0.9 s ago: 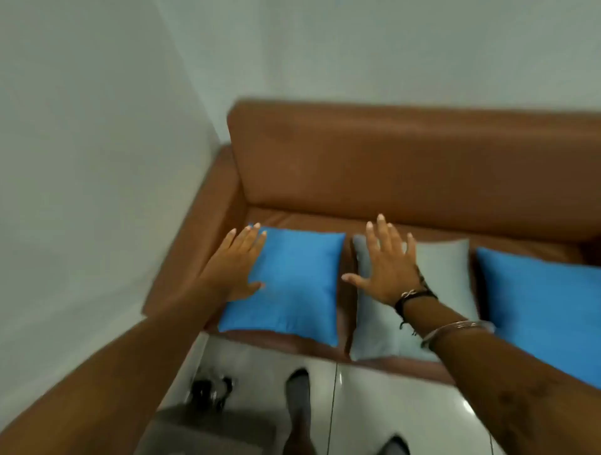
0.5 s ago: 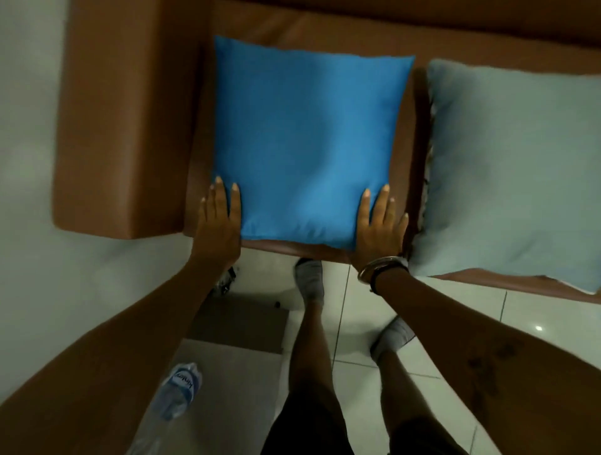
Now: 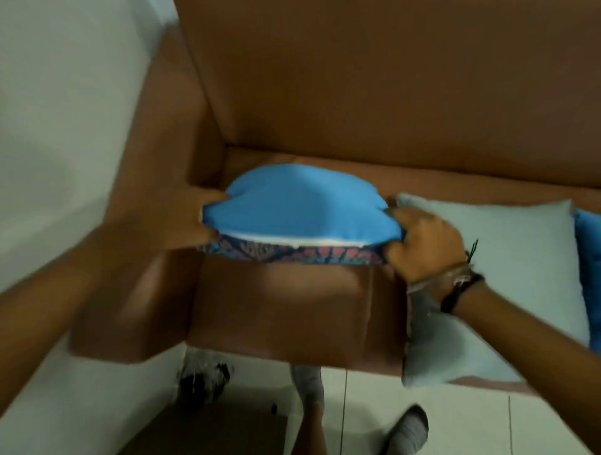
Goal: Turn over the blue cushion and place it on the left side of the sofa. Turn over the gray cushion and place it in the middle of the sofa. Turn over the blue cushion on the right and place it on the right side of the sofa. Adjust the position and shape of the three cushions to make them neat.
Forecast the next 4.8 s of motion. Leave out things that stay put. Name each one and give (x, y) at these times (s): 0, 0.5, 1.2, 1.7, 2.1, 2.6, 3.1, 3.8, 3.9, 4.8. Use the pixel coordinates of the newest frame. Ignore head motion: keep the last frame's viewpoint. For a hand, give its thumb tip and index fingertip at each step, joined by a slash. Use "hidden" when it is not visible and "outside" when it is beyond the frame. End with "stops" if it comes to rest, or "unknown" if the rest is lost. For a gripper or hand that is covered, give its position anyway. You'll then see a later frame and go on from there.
blue cushion with fan pattern: (300, 218) (315, 120) (423, 151) stops
gray cushion with cream floral side: (498, 280) (498, 280) (461, 280) (537, 173) (529, 145) (532, 148) (532, 148) (532, 148) (532, 148) (556, 134)
blue cushion with fan pattern: (591, 272) (591, 272) (591, 272) (591, 272) (591, 272) outside outside outside outside outside
left hand: (222, 236)/(228, 206) (237, 49)/(224, 19) (433, 378)/(421, 320) (526, 161)/(511, 139) (538, 69)/(491, 38) outside/(589, 328) outside outside outside (560, 189)/(587, 152)
right hand: (389, 243)/(379, 220) (400, 55)/(413, 59) (532, 391)/(562, 340) outside outside outside outside outside outside (569, 191)/(589, 152)

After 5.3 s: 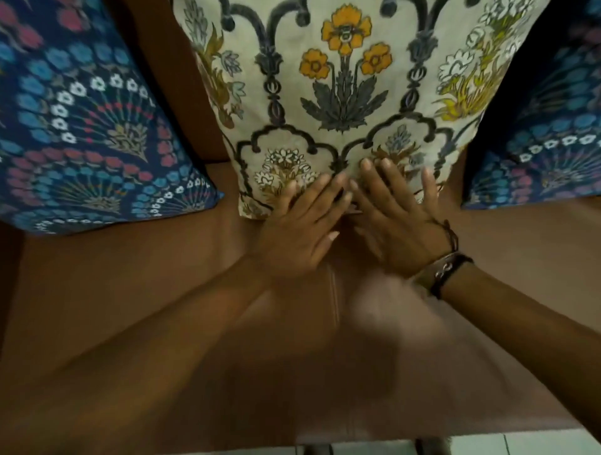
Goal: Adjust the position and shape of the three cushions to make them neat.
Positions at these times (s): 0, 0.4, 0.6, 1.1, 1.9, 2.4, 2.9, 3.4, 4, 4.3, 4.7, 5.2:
blue cushion with fan pattern: (77, 124) (77, 124) (56, 103) (85, 97) (64, 118) (81, 117) (8, 92) outside stops
gray cushion with cream floral side: (346, 94) (335, 67) (335, 67) (335, 67) (335, 67) (335, 67) (335, 67) (335, 67) (408, 36) (344, 57) (358, 46) (334, 35)
blue cushion with fan pattern: (554, 127) (554, 127) (554, 127) (554, 127) (554, 127) (554, 127) (554, 127) (554, 127) (554, 127) (554, 127) (554, 127) outside
left hand: (332, 225)/(347, 187) (154, 257)/(136, 213) (5, 183)/outside (29, 229)/outside outside outside outside (101, 23)/outside outside (271, 42)/(238, 16) (282, 17)/outside outside
right hand: (364, 217)/(357, 175) (297, 261)/(286, 204) (30, 185)/outside (81, 243)/(22, 198) (26, 85)/outside (99, 171)/(139, 123) outside/(11, 11) (295, 71)/(401, 3) outside outside/(477, 21) outside outside

